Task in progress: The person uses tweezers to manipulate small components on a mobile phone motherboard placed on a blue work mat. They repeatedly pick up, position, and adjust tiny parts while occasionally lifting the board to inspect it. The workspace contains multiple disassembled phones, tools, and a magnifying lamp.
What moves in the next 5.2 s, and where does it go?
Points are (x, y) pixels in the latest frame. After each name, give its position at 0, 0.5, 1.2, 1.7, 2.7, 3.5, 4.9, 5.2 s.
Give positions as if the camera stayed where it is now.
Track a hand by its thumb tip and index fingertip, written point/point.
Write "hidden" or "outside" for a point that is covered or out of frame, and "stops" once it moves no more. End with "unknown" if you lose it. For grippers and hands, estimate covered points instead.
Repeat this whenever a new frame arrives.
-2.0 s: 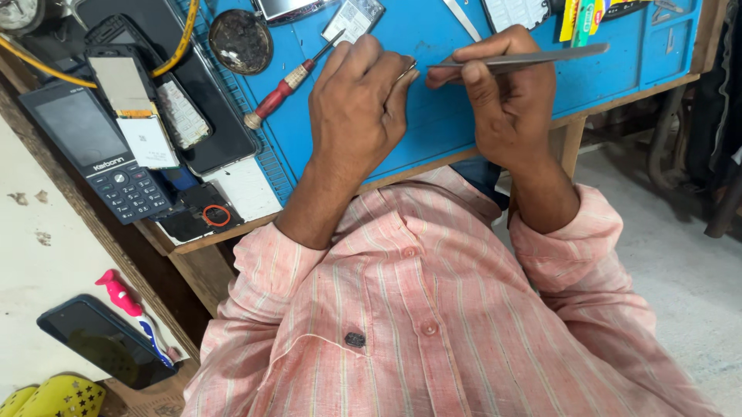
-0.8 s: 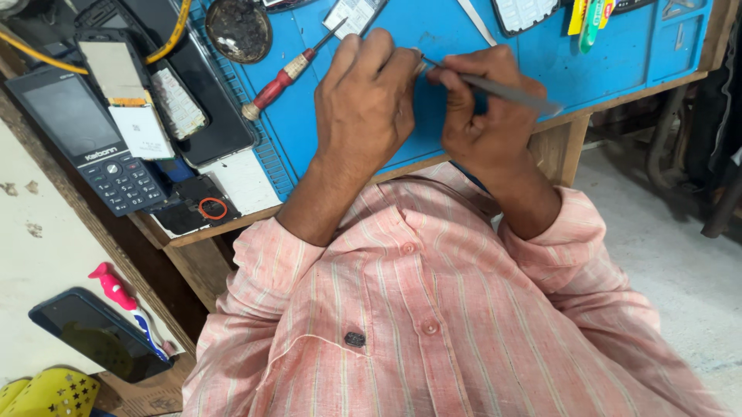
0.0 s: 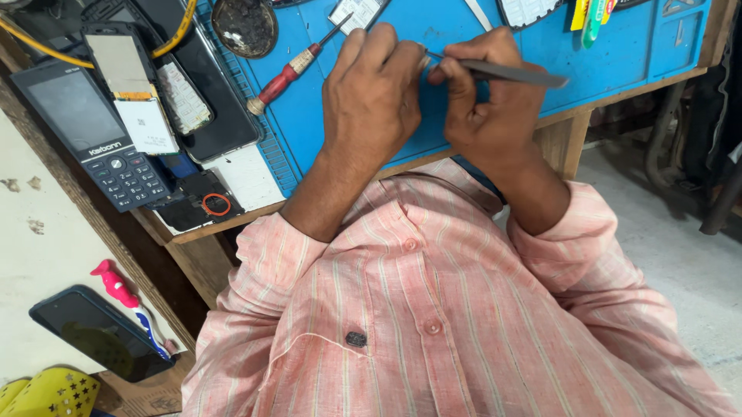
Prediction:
metal tweezers: (497, 71) (515, 24) (517, 29) (483, 28) (473, 26) (479, 29) (534, 36) (527, 42)
small phone motherboard: (421, 63) (424, 60) (414, 64) (410, 66) (412, 69) (417, 71) (413, 65) (404, 69)
left hand: (414, 65)/(415, 62) (422, 63)/(417, 62) (427, 63)/(419, 54) (426, 63)/(415, 58) (417, 67)/(412, 63) (418, 74)/(415, 68) (429, 62)/(424, 50) (425, 64)/(418, 54)
right hand: (447, 55)/(456, 57) (457, 34)/(461, 47) (456, 37)/(470, 31) (446, 36)/(464, 33) (446, 36)/(448, 41) (452, 38)/(454, 48) (501, 44)/(514, 23) (477, 61)/(513, 32)

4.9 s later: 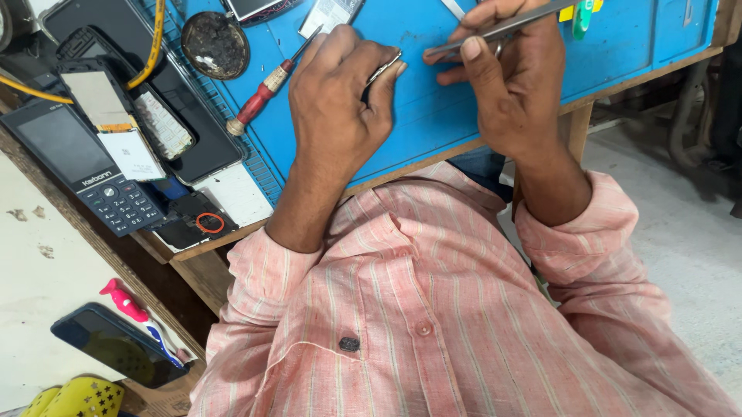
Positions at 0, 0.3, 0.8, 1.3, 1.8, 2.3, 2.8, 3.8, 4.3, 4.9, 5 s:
metal tweezers: (503, 29) (495, 37) (504, 60) (493, 108) (528, 87) (500, 44) (497, 34) (518, 34) (522, 37) (507, 44) (509, 42)
small phone motherboard: (381, 70) (373, 74) (372, 74) (371, 75) (380, 57) (377, 66) (374, 53) (389, 70) (391, 69) (396, 66) (397, 62)
left hand: (398, 64)/(391, 54) (394, 67)/(384, 58) (398, 69)/(386, 56) (394, 68)/(383, 59) (397, 61)/(396, 54) (403, 59)/(394, 50) (394, 52)/(387, 39) (402, 59)/(400, 50) (408, 63)/(405, 58) (408, 58)/(407, 50) (408, 56)/(406, 48)
right hand: (470, 40)/(482, 17) (447, 60)/(479, 28) (455, 77)/(462, 46) (447, 82)/(440, 91) (466, 72)/(484, 24) (458, 52)/(479, 16) (458, 60)/(471, 42) (476, 32)/(472, 30) (466, 39)/(472, 29) (450, 43)/(461, 32) (448, 41)/(460, 34)

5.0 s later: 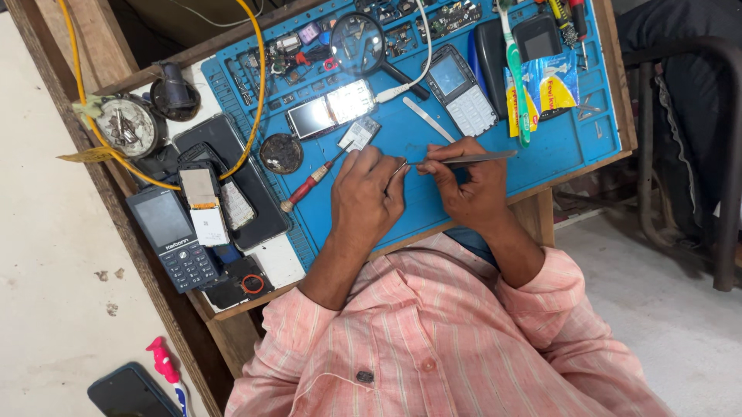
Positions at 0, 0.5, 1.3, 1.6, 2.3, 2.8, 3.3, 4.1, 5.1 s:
metal tweezers: (464, 159) (463, 158) (451, 148) (455, 133) (461, 131) (452, 128) (446, 121) (453, 108) (423, 197)
small phone motherboard: (397, 171) (397, 170) (399, 147) (399, 146) (397, 144) (397, 143) (392, 148) (389, 155) (352, 181)
left hand: (403, 168)/(402, 164) (402, 168)/(401, 164) (395, 162)/(394, 157) (395, 150)/(392, 152) (396, 148)/(397, 148) (398, 142)/(397, 141) (393, 145)/(393, 142) (397, 152)/(396, 148) (372, 202)/(363, 180)
right hand: (427, 159)/(434, 155) (427, 159)/(433, 153) (425, 143)/(423, 144) (423, 129)/(424, 129) (431, 121)/(430, 125) (418, 128)/(420, 135) (407, 131)/(412, 138) (418, 123)/(425, 127) (371, 196)/(375, 171)

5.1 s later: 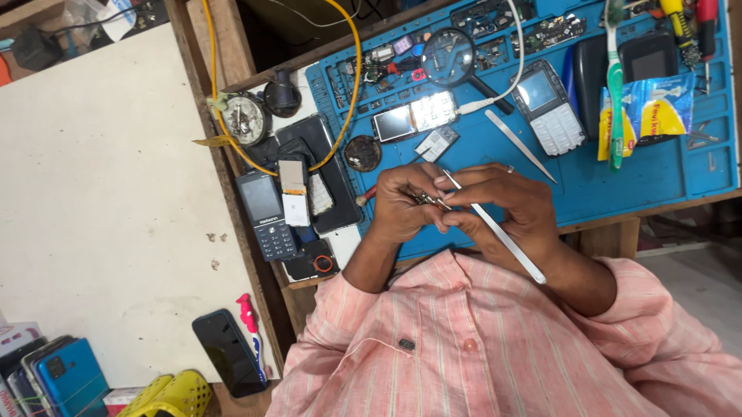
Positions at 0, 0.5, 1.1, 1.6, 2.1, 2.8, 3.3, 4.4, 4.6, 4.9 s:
metal tweezers: (494, 227) (514, 218) (511, 203) (490, 217) (513, 199) (522, 197) (527, 191) stops
small phone motherboard: (427, 199) (433, 200) (434, 194) (422, 197) (430, 188) (436, 196) (437, 189) (448, 187) stops
left hand: (441, 220)/(435, 198) (460, 210)/(452, 193) (456, 209)/(450, 192) (432, 214)/(431, 194) (452, 200)/(444, 173) (459, 203)/(443, 182) (448, 185)/(454, 166) (458, 197)/(445, 159) stops
right hand: (444, 218)/(451, 197) (465, 214)/(468, 193) (468, 210)/(472, 186) (440, 216)/(445, 193) (468, 186)/(470, 172) (473, 190)/(478, 178) (481, 183)/(487, 168) stops

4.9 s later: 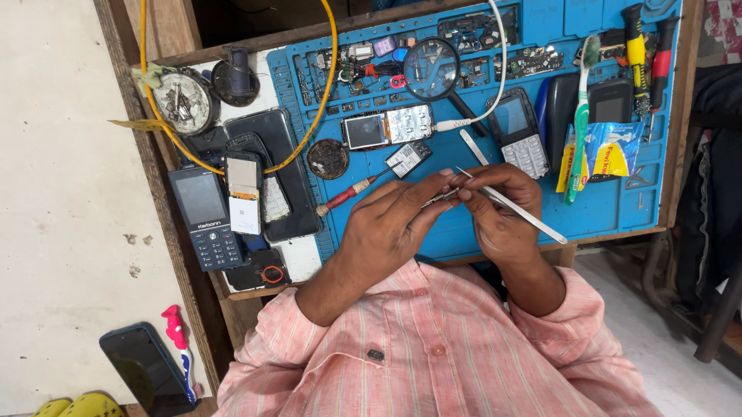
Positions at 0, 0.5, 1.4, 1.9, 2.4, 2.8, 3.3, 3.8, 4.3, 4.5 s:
metal tweezers: (511, 206) (506, 203) (513, 184) (524, 194) (517, 216) (513, 209) (504, 211) (494, 215) (491, 211) (488, 215)
small phone motherboard: (438, 198) (432, 196) (428, 190) (424, 189) (423, 194) (427, 189) (437, 190) stops
left hand: (450, 209)/(445, 174) (445, 207)/(440, 166) (415, 182)/(421, 147) (429, 199)/(428, 166) (424, 198)/(428, 181) (427, 195)/(427, 184) (433, 194)/(431, 188) (431, 194)/(430, 191) stops
right hand: (465, 193)/(472, 184) (458, 189)/(464, 184) (465, 179)/(466, 170) (492, 174)/(510, 156) (472, 203)/(474, 186) (471, 204)/(480, 194) (467, 201)/(472, 194) (460, 196)/(467, 193) stops

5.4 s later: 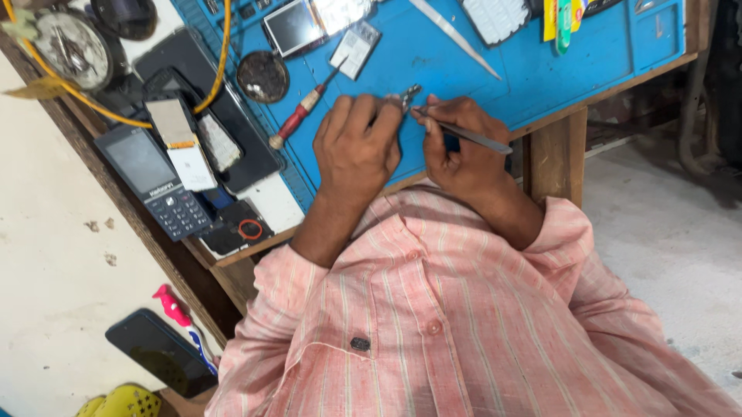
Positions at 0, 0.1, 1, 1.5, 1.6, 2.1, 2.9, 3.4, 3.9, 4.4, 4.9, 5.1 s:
metal tweezers: (463, 131) (479, 124) (478, 123) (471, 132) (471, 131) (589, 86) (459, 51) (453, 45) (419, 68) (513, 21) (527, 60) (538, 61)
small phone motherboard: (402, 98) (405, 99) (407, 96) (406, 96) (406, 96) (392, 109) (354, 124) (333, 118) (314, 118) (312, 104) (326, 118) (343, 121)
left hand: (392, 115)/(397, 109) (394, 110)/(398, 107) (396, 108)/(396, 107) (394, 110)/(395, 107) (393, 111)/(394, 108) (396, 113)/(389, 107) (364, 131)/(350, 118) (337, 121)/(332, 89) (353, 146)/(322, 82) (324, 148)/(324, 81) (335, 146)/(336, 77) (377, 147)/(353, 90)
right hand: (428, 116)/(434, 110) (436, 108)/(443, 104) (433, 108)/(442, 103) (428, 113)/(435, 107) (427, 112)/(434, 106) (524, 74)/(528, 71) (448, 100)/(465, 93) (441, 100)/(459, 80) (426, 106)/(448, 93) (470, 83)/(473, 70) (460, 90)/(490, 60) (467, 87)/(498, 55)

